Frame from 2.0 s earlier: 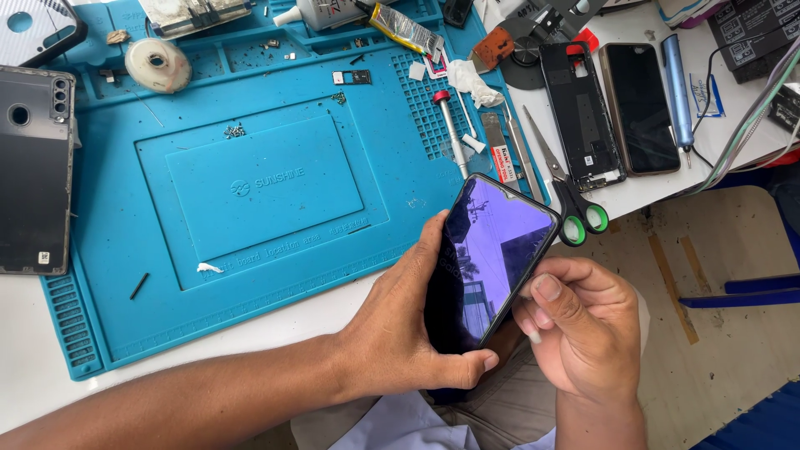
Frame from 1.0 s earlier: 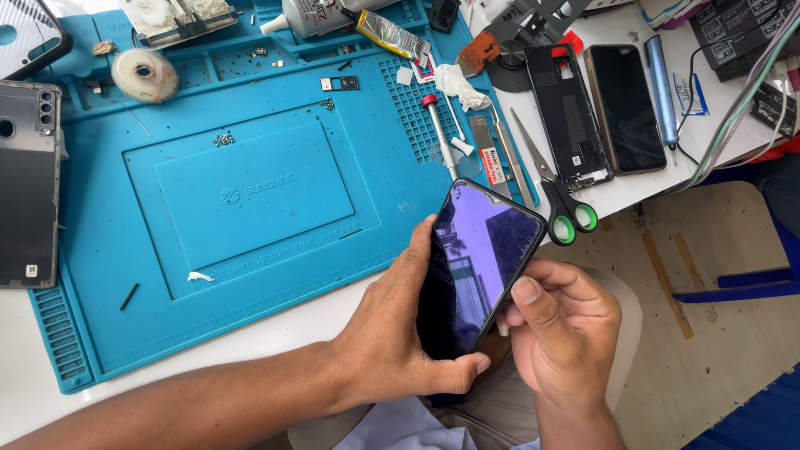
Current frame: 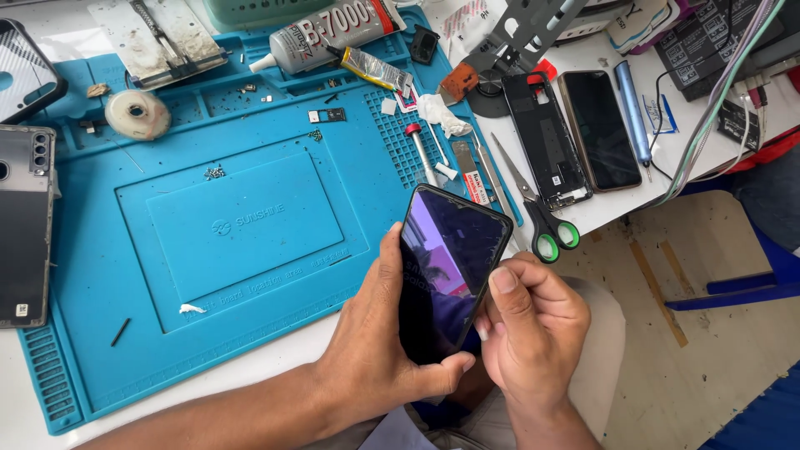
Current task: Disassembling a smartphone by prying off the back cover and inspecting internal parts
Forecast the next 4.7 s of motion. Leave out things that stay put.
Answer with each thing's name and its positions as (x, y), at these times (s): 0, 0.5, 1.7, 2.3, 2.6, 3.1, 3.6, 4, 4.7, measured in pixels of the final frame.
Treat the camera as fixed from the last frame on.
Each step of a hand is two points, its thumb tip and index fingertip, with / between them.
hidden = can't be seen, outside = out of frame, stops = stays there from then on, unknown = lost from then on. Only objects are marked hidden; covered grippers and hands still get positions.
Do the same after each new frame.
left hand: (466, 365)/(393, 223) (461, 353)/(393, 214) (452, 354)/(410, 206) (453, 356)/(403, 214) (453, 359)/(403, 218) stops
right hand: (501, 273)/(492, 284) (481, 282)/(470, 316) (499, 278)/(497, 209) (499, 278)/(497, 224) (500, 271)/(495, 222) (500, 264)/(504, 209) (502, 265)/(513, 213) (513, 257)/(514, 217) (512, 258)/(513, 215)

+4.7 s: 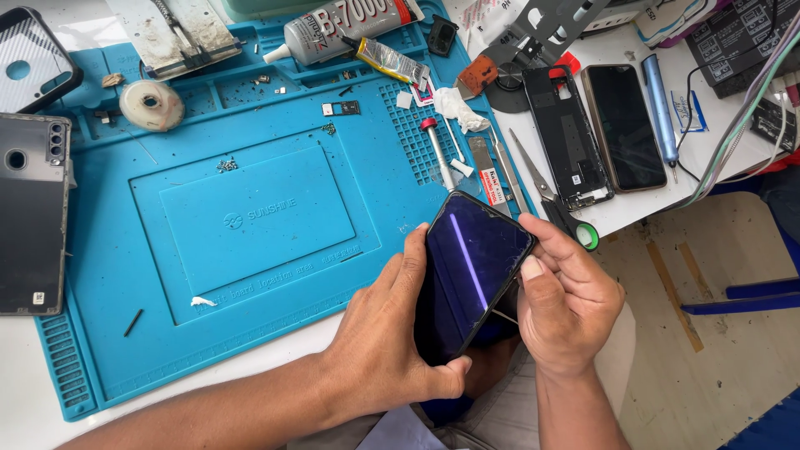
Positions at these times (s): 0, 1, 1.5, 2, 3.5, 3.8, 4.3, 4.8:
black Samsung smartphone: (469, 278) (469, 273) (464, 287) (462, 313) (473, 291) (469, 285) (453, 255) (448, 250)
left hand: (465, 369)/(420, 223) (453, 346)/(442, 216) (433, 344)/(456, 227) (425, 363)/(469, 257) (448, 357)/(456, 225) (446, 348)/(449, 219) (431, 325)/(431, 194) (425, 317)/(425, 191)
right hand: (529, 262)/(531, 217) (552, 288)/(546, 253) (546, 319)/(538, 258) (542, 329)/(530, 261) (556, 315)/(546, 262) (555, 306)/(545, 250) (538, 271)/(525, 219) (527, 263)/(513, 211)

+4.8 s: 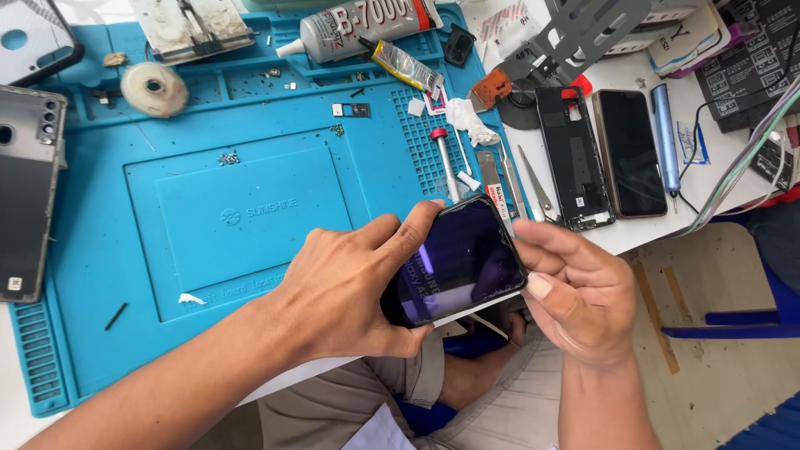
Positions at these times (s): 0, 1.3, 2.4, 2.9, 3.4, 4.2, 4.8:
black Samsung smartphone: (452, 264) (456, 294) (457, 319) (451, 321) (398, 192) (368, 193) (384, 209)
left hand: (424, 330)/(435, 202) (424, 344)/(461, 235) (399, 353)/(474, 264) (433, 274)/(459, 274) (346, 213)/(376, 79) (388, 193)/(340, 120) (400, 216)/(356, 129)
right hand: (532, 284)/(521, 230) (527, 283)/(515, 231) (527, 287)/(508, 274) (511, 309)/(493, 296) (483, 258)/(479, 223) (426, 286)/(430, 229) (428, 265)/(432, 198)

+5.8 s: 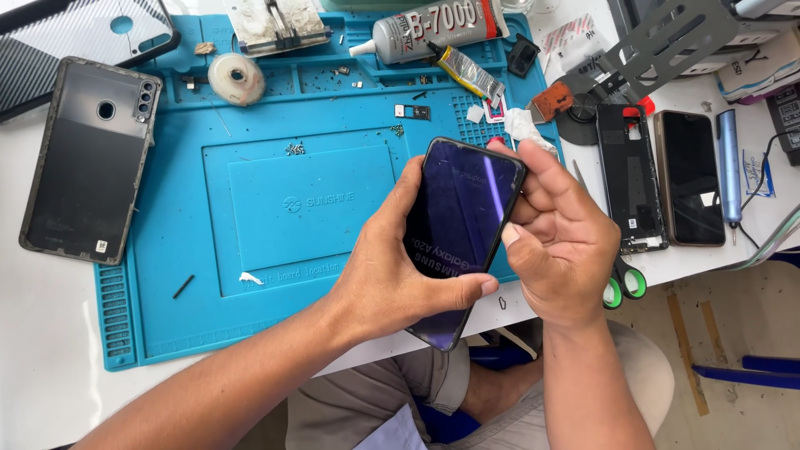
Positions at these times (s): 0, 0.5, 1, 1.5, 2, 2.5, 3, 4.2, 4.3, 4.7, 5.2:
black Samsung smartphone: (458, 240) (466, 246) (461, 246) (470, 271) (467, 282) (505, 154) (407, 213) (406, 225) (419, 226) (426, 229) (455, 252)
black phone midframe with silver plate: hidden hidden hidden hidden hidden hidden (427, 208) (451, 214) (469, 208) (549, 122) (532, 122)
left hand: (494, 281)/(448, 156) (500, 302)/(444, 162) (472, 309)/(449, 163) (447, 340)/(480, 200) (438, 350)/(475, 210) (455, 197)/(387, 81) (421, 183)/(439, 143) (374, 174)/(482, 204) (376, 173)/(476, 200) (384, 172)/(473, 173) (415, 191)/(526, 215)
right hand: (507, 228)/(530, 144) (532, 206)/(536, 172) (545, 215)/(537, 197) (542, 274)/(517, 215) (537, 263)/(484, 204) (558, 228)/(587, 180) (445, 330)/(458, 267) (445, 316)/(478, 239) (460, 311)/(491, 236) (532, 191)/(547, 182) (520, 182)/(548, 177)

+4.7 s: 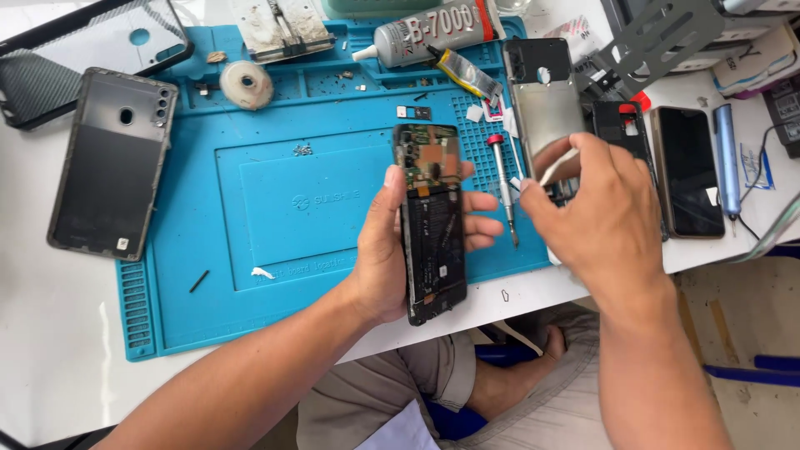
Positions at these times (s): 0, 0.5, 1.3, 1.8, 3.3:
black Samsung smartphone: (431, 222) (460, 244) (454, 236) (488, 268) (443, 251)
left hand: (391, 168)/(476, 169) (421, 186)/(527, 207) (434, 210)/(495, 190) (486, 255)/(511, 215) (445, 209)/(492, 203)
right hand: (534, 186)/(548, 177) (522, 178)/(549, 173) (562, 232)/(570, 208) (522, 272)/(514, 263) (599, 243)/(604, 259)

